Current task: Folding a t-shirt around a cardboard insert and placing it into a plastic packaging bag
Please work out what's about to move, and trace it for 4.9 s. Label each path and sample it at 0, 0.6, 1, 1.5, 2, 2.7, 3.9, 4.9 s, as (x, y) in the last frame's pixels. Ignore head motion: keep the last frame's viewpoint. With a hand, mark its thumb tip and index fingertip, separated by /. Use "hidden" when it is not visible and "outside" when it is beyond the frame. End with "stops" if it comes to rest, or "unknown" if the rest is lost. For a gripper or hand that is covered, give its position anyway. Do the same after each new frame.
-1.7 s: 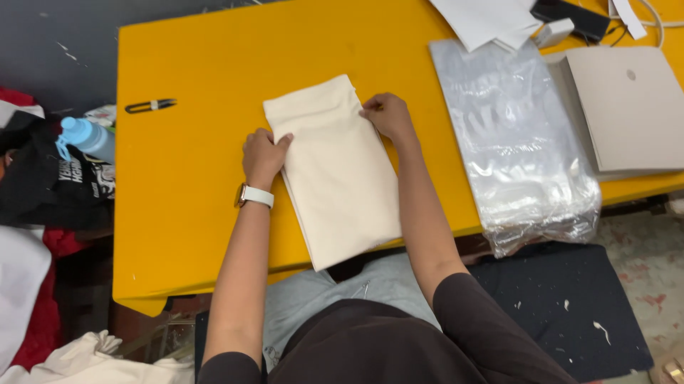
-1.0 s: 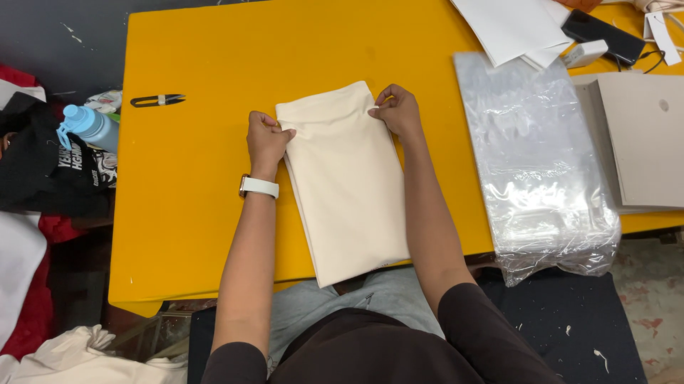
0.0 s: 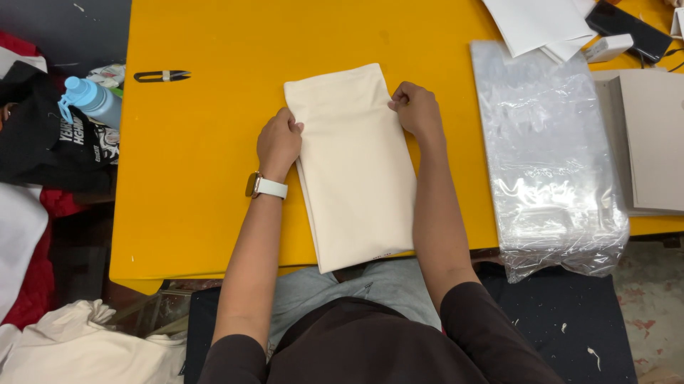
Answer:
cream t-shirt with hang tag: (349, 169) (353, 168) (358, 69) (391, 156) (395, 161) (392, 145) stops
left hand: (300, 124)/(296, 128) (295, 119)/(289, 120) (286, 11)/(252, 24) (364, 210)/(359, 199) (385, 192)/(387, 187) (386, 190)/(387, 193) (446, 177)/(435, 177) (358, 215)/(357, 215)

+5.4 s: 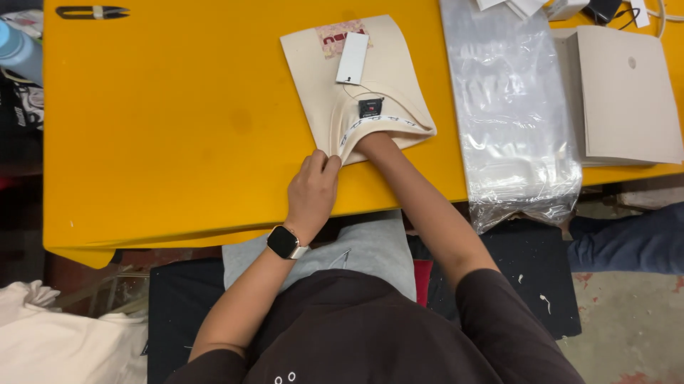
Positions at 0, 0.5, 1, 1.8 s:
left hand: (332, 167)/(334, 168) (338, 142)/(332, 108) (379, 151)/(379, 115) (405, 147)/(405, 127)
right hand: (340, 141)/(340, 125) (436, 143)/(433, 111) (444, 145)/(436, 128) (422, 135)/(404, 132)

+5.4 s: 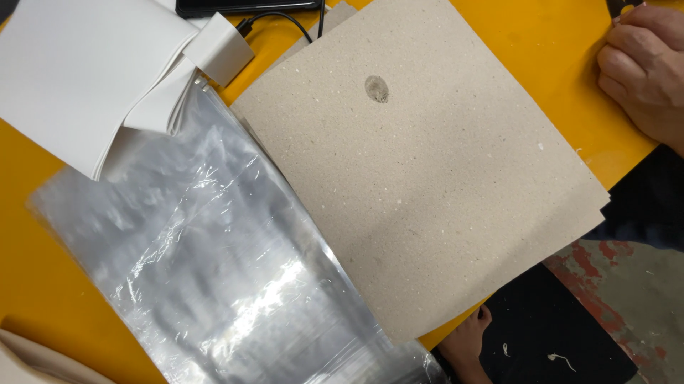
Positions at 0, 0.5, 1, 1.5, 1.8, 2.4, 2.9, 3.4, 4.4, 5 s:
white folded paper sheet: hidden hidden hidden hidden hidden hidden hidden (15, 71) outside outside
stack of white folded papers: (91, 75) (91, 75) (91, 75) (91, 75) (91, 75) (91, 75) (91, 75) (44, 71) outside outside
black smartphone: (248, 6) (248, 6) (248, 6) (248, 6) (248, 6) outside (220, 15) stops
right hand: (439, 323)/(444, 316) (441, 317)/(445, 301) (441, 310)/(458, 289) outside outside (153, 23)/outside (102, 101)/(70, 62) (113, 121)/(116, 121) outside outside

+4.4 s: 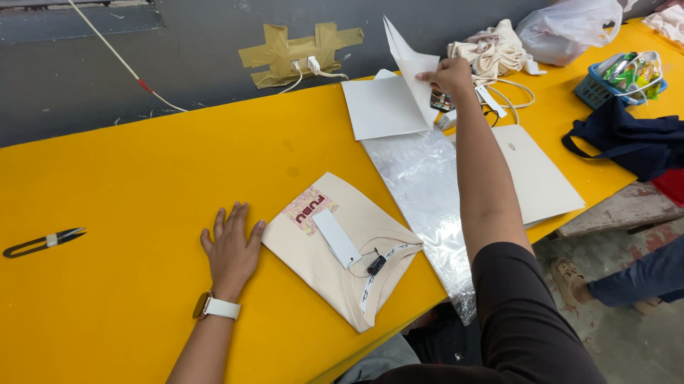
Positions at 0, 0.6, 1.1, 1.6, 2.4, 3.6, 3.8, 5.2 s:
cream t-shirt with hang tag: (340, 245) (340, 245) (340, 245) (340, 245) (340, 245) (334, 250) (328, 261) (289, 284)
white folded paper sheet: (411, 69) (420, 82) hidden hidden (206, 276) (185, 315) (189, 317) (165, 320)
left hand: (262, 223)/(246, 207) (261, 224)/(247, 209) (260, 217)/(246, 205) (225, 236)/(240, 219) (136, 308)/(97, 278) (259, 313)/(244, 280) (242, 307)/(243, 276) (212, 324)/(215, 290)
right hand: (418, 76)/(441, 77) (441, 52)/(442, 56) unknown

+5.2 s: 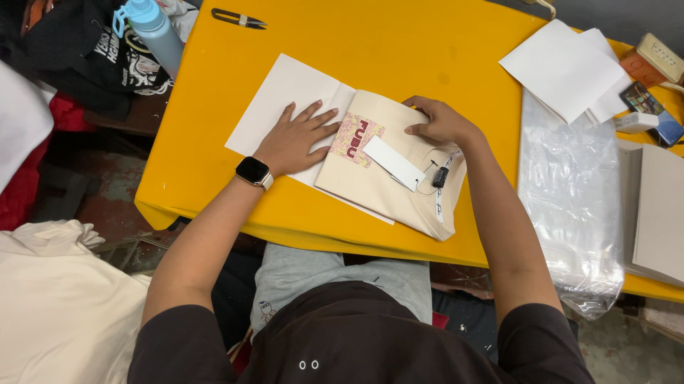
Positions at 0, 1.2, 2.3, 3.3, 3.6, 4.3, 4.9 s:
cream t-shirt with hang tag: (393, 162) (389, 159) (435, 163) (414, 164) stops
white folded paper sheet: (299, 123) (297, 122) (379, 146) stops
left hand: (327, 149)/(341, 127) (265, 124)/(245, 110) (409, 190)/(407, 193) (364, 109)/(346, 101) (366, 106)/(353, 97) (387, 89)/(362, 93) (367, 115)/(355, 101)
right hand: (406, 129)/(401, 108) (408, 179)/(413, 165) (418, 162)/(418, 162) (390, 190)/(415, 146) (389, 189)/(416, 143) (402, 182)/(428, 142) (386, 190)/(415, 141)

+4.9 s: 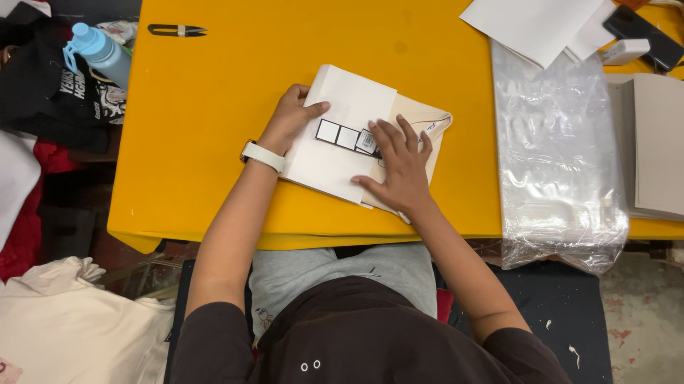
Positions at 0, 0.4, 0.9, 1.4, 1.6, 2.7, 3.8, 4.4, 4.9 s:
white folded paper sheet: (339, 133) (340, 132) (339, 144) stops
left hand: (325, 104)/(313, 91) (336, 111)/(310, 85) (325, 119)/(299, 96) (321, 122)/(296, 99) (329, 114)/(320, 89) (332, 163)/(317, 131) (349, 141)/(338, 108) unknown
right hand: (348, 180)/(370, 124) (345, 184)/(363, 128) (382, 160)/(381, 134) (339, 181)/(339, 141) (339, 181)/(340, 140) (338, 188)/(339, 144) (350, 184)/(353, 138) (470, 79)/(490, 66) (519, 58)/(521, 58)

